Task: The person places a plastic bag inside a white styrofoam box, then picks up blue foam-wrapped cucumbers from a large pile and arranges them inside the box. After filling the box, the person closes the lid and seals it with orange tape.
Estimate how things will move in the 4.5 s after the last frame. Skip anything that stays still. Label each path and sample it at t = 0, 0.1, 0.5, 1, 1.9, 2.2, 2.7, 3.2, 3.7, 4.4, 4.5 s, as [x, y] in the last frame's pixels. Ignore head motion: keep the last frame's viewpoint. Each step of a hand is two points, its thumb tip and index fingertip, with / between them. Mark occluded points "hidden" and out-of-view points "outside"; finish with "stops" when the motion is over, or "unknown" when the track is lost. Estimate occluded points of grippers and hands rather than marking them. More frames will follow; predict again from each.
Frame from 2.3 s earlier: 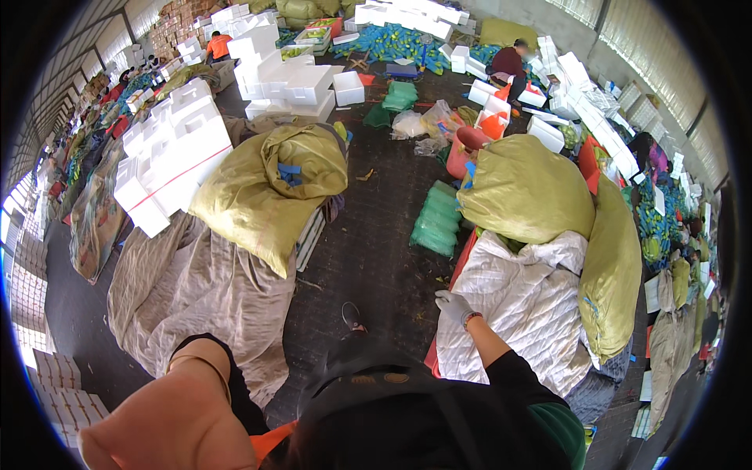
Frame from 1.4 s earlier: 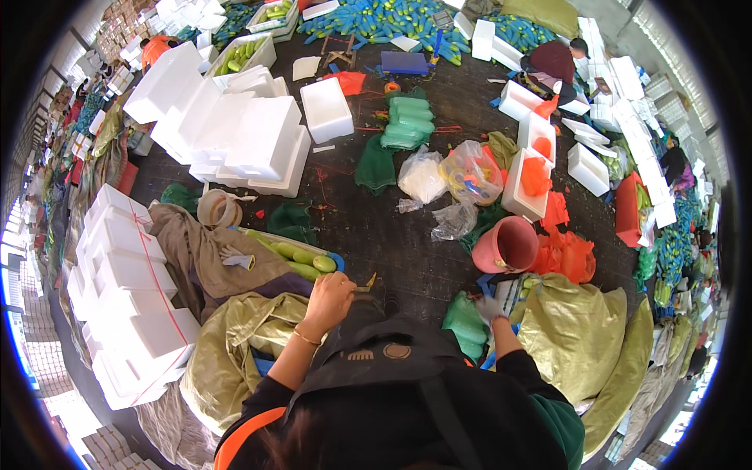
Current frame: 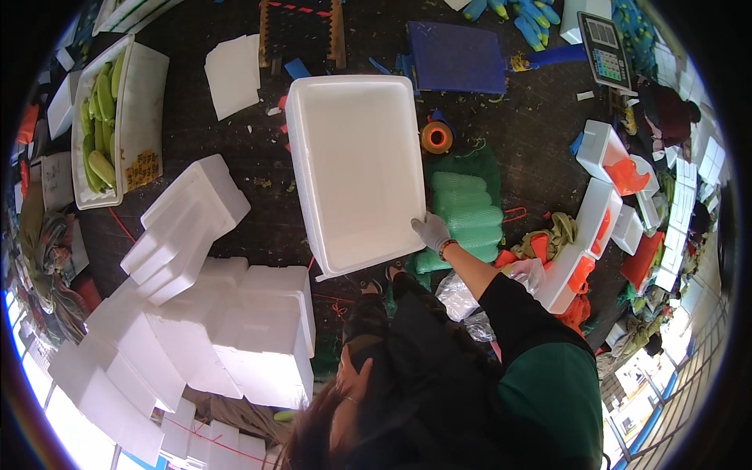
white styrofoam box: [356, 174] [397, 128] [458, 66] [460, 48] [454, 46] [466, 51] [467, 47] [471, 40] stops
green mesh bag of bottles: [463, 214] [463, 214] [463, 214] [463, 214] [461, 205] [469, 217] [465, 204] [466, 203] [449, 188] stops
frozen water bottle: hidden hidden hidden hidden hidden hidden [442, 165] [454, 164] [414, 159] [387, 150] [387, 150]
left hand: [373, 360]/[345, 345] [370, 340]/[342, 324] [312, 269]/[301, 251] [427, 31]/[445, 23] outside/[391, 13] [422, 8]/[438, 22] [415, 4]/[431, 10] [394, 4]/[398, 8] outside outside outside
right hand: [411, 220]/[418, 218] [435, 196]/[442, 195] [436, 118]/[434, 130] [439, 89]/[434, 101] [441, 173]/[443, 196] [457, 180]/[451, 198] [403, 164]/[407, 169] [446, 148]/[441, 175] [384, 152]/[394, 177] [297, 150]/[295, 155] [295, 164]/[294, 167]

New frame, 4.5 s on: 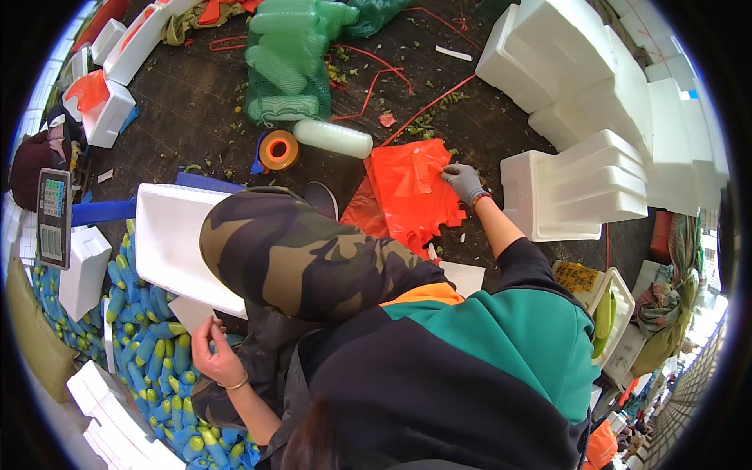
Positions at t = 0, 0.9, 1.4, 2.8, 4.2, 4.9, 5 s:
orange plastic bag: [415, 186] [136, 183] [264, 83] [131, 199] [144, 270] [188, 243] [187, 244]
stack of orange plastic bags: [385, 211] [414, 199] [442, 195] [442, 195] hidden hidden hidden
left hand: [213, 324]/[212, 316] [175, 207]/[171, 178] [117, 308]/[130, 311] [124, 261]/[113, 262] [187, 357]/[185, 355] [178, 260]/[157, 262] [178, 267]/[159, 266]
right hand: [439, 174]/[441, 173] [401, 223]/[410, 206] [267, 135]/[259, 105] [163, 118]/[152, 135] [169, 182]/[159, 200] [208, 208]/[214, 209] [208, 209]/[214, 209]

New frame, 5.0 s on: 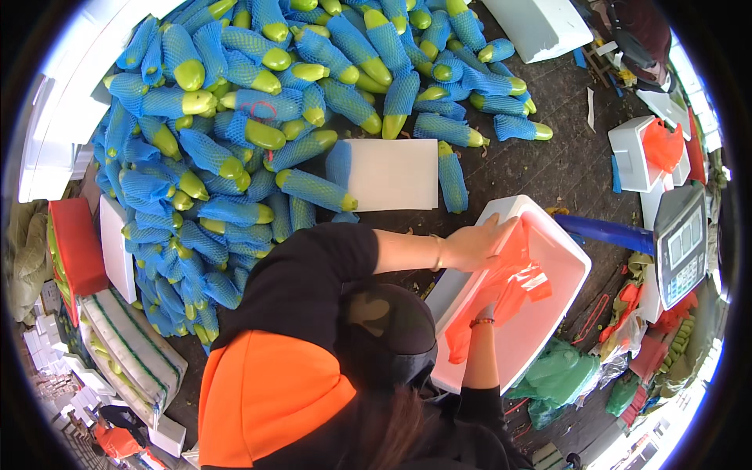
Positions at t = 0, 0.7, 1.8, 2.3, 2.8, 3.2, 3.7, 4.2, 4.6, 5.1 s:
blue foam-wrapped cucumber: hidden [335, 241] [314, 223] [326, 192] [263, 289] [573, 447] [522, 351] [560, 364] [505, 385] [499, 289]
left hand: [491, 258]/[505, 214] [317, 310]/[305, 289] [318, 266]/[300, 244] [337, 217]/[317, 200] [273, 361]/[252, 300] [448, 406]/[457, 401] [380, 371]/[382, 366] [369, 353]/[367, 348] [396, 353]/[393, 343] [434, 406]/[495, 311]
right hand: [504, 276]/[497, 267] [476, 306]/[498, 281] [451, 386]/[469, 360] [447, 387]/[467, 358] [393, 460]/[438, 418] [555, 466]/[557, 431] [526, 365]/[517, 351] [567, 379]/[553, 357] [495, 405]/[499, 381] [404, 441]/[500, 449]

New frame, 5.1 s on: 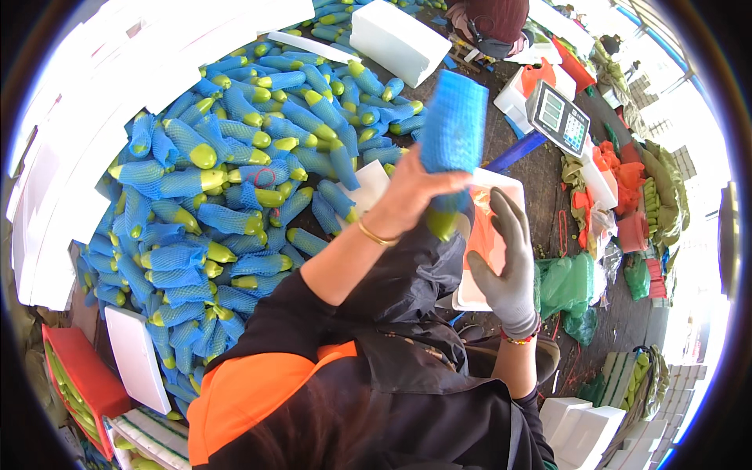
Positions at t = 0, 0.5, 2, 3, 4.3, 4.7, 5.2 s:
blue foam-wrapped cucumber: hidden hidden [499, 211] [476, 212] stops
blue foam-wrapped cucumber: hidden hidden [410, 125] [426, 166] [491, 220] stops
left hand: [462, 184]/[456, 155] [319, 158]/[318, 155] [395, 136]/[408, 121] [430, 137]/[432, 140] [362, 288]/[357, 291] [354, 291]/[350, 294] [332, 96]/[324, 80]
right hand: [475, 251]/[506, 195] [474, 229]/[482, 223] [487, 219]/[502, 218] [458, 175]/[467, 141] [454, 299]/[464, 293] [452, 296]/[459, 288] [467, 255]/[482, 247]

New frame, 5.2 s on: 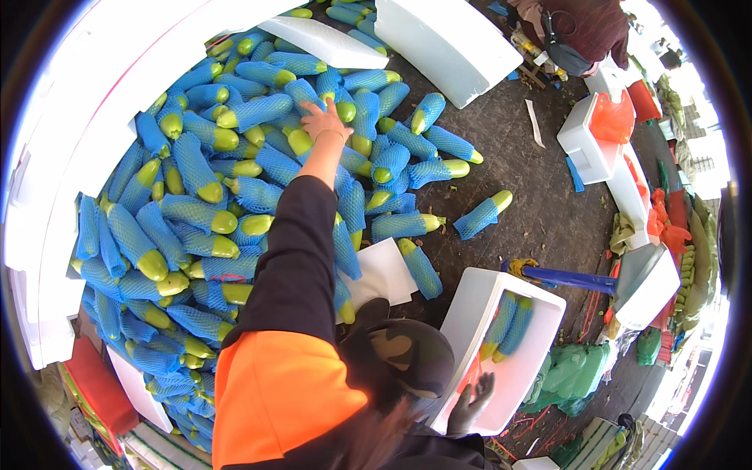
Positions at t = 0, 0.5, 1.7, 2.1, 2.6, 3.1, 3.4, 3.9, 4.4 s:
blue foam-wrapped cucumber: [305, 100] [431, 291] hidden [453, 385] stops
blue foam-wrapped cucumber: hidden hidden [547, 458] [480, 387] [470, 392] stops
blue foam-wrapped cucumber: [314, 237] [314, 237] [314, 237] [314, 237] [314, 237] [309, 227] [436, 236] [527, 420] [483, 377]
left hand: [337, 124]/[327, 98] [394, 245]/[422, 202] [513, 425]/[529, 433] [460, 227]/[481, 184] [381, 254]/[394, 240] [326, 234]/[293, 222] [442, 244]/[436, 210] [497, 371]/[508, 368] [459, 372]/[480, 369]
right hand: [468, 386]/[489, 375] [452, 278]/[468, 242] [485, 385]/[485, 374] [462, 380]/[472, 371] [468, 390]/[487, 383] [483, 382]/[499, 370] [511, 398]/[547, 380] [515, 414]/[542, 419] [474, 383]/[477, 379]

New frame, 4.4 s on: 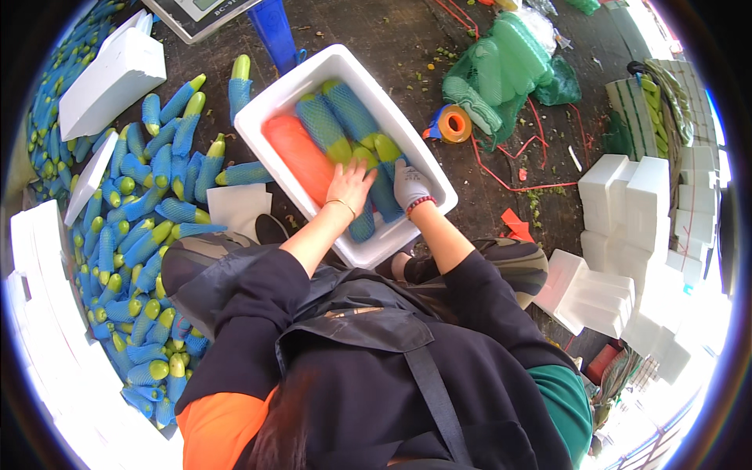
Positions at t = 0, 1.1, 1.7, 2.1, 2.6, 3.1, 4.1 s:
blue foam-wrapped cucumber: [397, 164] hidden [304, 137] stops
blue foam-wrapped cucumber: [246, 174] [248, 160] [279, 140] [267, 140] stops
blue foam-wrapped cucumber: [210, 168] [210, 168] [184, 140] [323, 110] [305, 116] [287, 123] [287, 123]
blue foam-wrapped cucumber: [240, 87] [240, 87] [240, 87] [237, 77] [201, 148] [189, 122] hidden
left hand: [357, 190]/[373, 165] [245, 176]/[255, 174] [206, 151]/[187, 133] [258, 91]/[232, 79] [214, 152]/[202, 131] [200, 141]/[199, 126] [206, 170]/[197, 152]
right hand: [398, 177]/[399, 171] [256, 155]/[276, 125] [301, 161]/[301, 125] [323, 137]/[343, 104] [234, 142]/[249, 94] [214, 135]/[224, 157] [221, 175]/[187, 156]

